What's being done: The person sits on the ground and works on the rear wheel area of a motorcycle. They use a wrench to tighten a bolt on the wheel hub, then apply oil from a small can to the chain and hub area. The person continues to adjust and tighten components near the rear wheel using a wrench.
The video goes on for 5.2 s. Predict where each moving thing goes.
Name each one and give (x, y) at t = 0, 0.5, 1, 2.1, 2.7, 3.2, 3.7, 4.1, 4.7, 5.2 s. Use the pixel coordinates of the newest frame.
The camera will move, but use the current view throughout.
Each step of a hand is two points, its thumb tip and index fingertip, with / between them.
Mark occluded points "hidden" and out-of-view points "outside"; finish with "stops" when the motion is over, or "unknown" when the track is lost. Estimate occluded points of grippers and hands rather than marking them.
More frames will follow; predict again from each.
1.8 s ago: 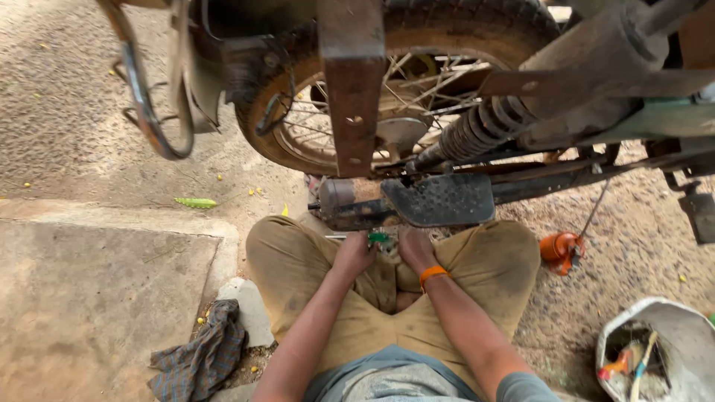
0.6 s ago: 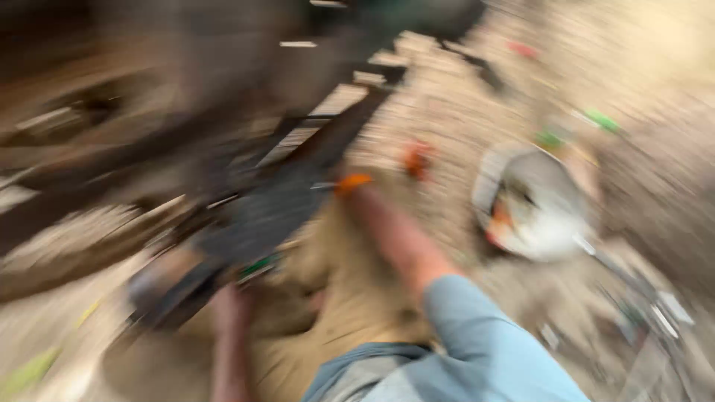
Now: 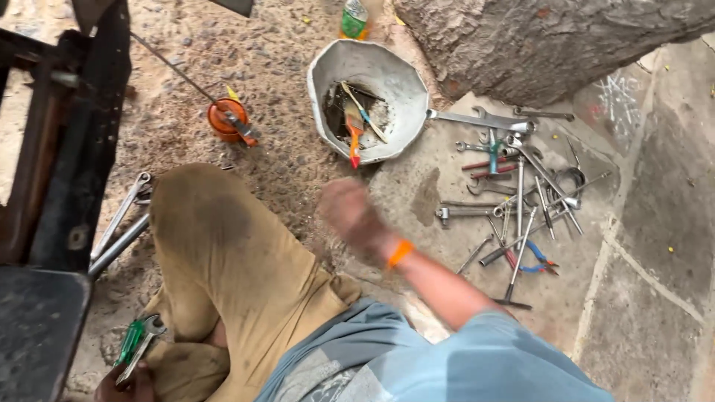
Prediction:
steel open-ended wrench: hidden hidden hidden (289, 152) (106, 312) (80, 324) outside outside outside outside
left hand: (141, 362)/(124, 369) (150, 358)/(133, 367) (177, 369)/(158, 370) (170, 358)/(158, 356) (177, 366)/(167, 361) (188, 353)/(180, 349) (193, 349)/(185, 344) (196, 346)/(186, 341) (197, 344)/(188, 341) (199, 341)/(190, 341)
right hand: (330, 212)/(320, 207) (472, 160)/(483, 145) (497, 145)/(506, 141) (324, 168)/(315, 152) (131, 319)/(134, 307) (105, 331)/(92, 329) outside outside outside outside

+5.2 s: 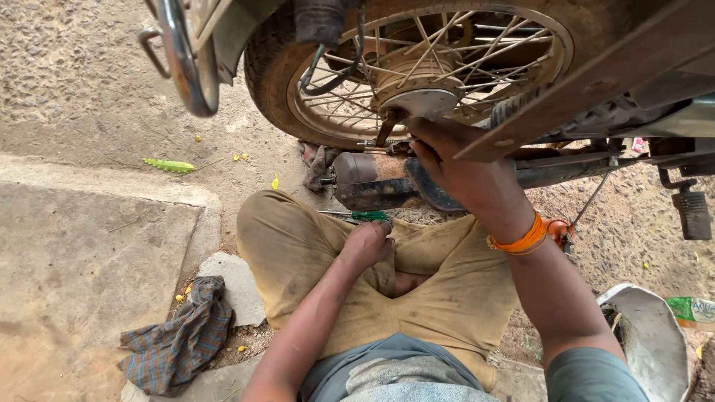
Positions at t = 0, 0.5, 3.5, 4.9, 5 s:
steel open-ended wrench: (438, 144) (436, 142) hidden (374, 116) (363, 83)
right hand: (415, 144)/(415, 125) (445, 148)/(449, 140) outside (393, 119)/(409, 90) (381, 97)/(400, 59)

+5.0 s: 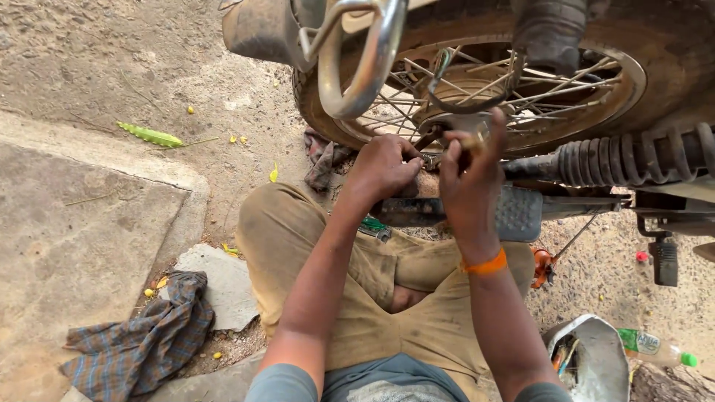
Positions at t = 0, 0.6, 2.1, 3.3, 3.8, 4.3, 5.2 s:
orange oil can: (542, 267) (542, 267) (542, 267) (542, 267) (544, 280) (531, 285) (487, 303)
steel open-ended wrench: (465, 138) (452, 133) (452, 184) hidden (505, 347) (505, 347) hidden
right hand: (457, 145)/(493, 118) (434, 132)/(449, 115) (447, 179)/(456, 175) (504, 312)/(507, 312) (540, 286)/(532, 282) unknown

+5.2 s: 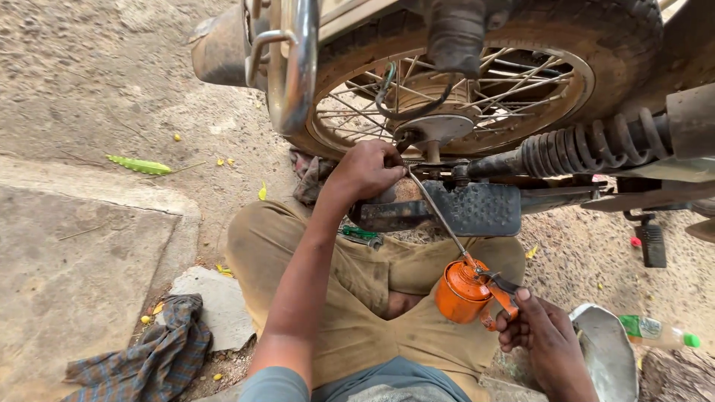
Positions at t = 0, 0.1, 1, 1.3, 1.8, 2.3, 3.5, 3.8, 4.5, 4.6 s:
orange oil can: (466, 291) (466, 294) (452, 295) (453, 295) (452, 297) (450, 299) (452, 296) (505, 295) (532, 298) (519, 293)
left hand: (404, 171)/(399, 162) (404, 170)/(396, 161) (398, 182)/(388, 173) (397, 182)/(389, 172) (398, 178)/(386, 170) (396, 179)/(384, 173) (391, 176)/(391, 156) (393, 174)/(392, 164) (390, 166)/(386, 160) (388, 166)/(382, 159)
right hand: (526, 293)/(508, 315) (524, 294)/(507, 315) (504, 303)/(486, 312) (504, 304)/(487, 318) (508, 307)/(492, 319) (510, 306)/(491, 314) (528, 303)/(509, 321) (599, 323)/(563, 327) (552, 303)/(532, 306) (536, 297)/(521, 296)

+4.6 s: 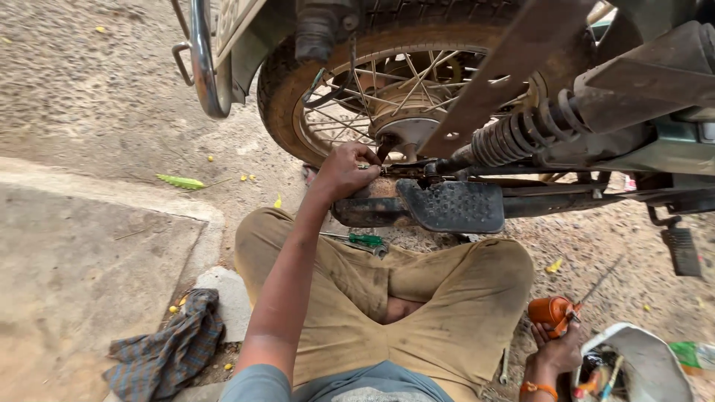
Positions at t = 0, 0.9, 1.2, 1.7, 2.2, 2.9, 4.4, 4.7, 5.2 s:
right hand: (576, 321)/(560, 320) (528, 253)/(537, 257) (469, 173)/(482, 158) (446, 182)/(453, 178) (445, 183)/(451, 182) (451, 183)/(453, 175) stops

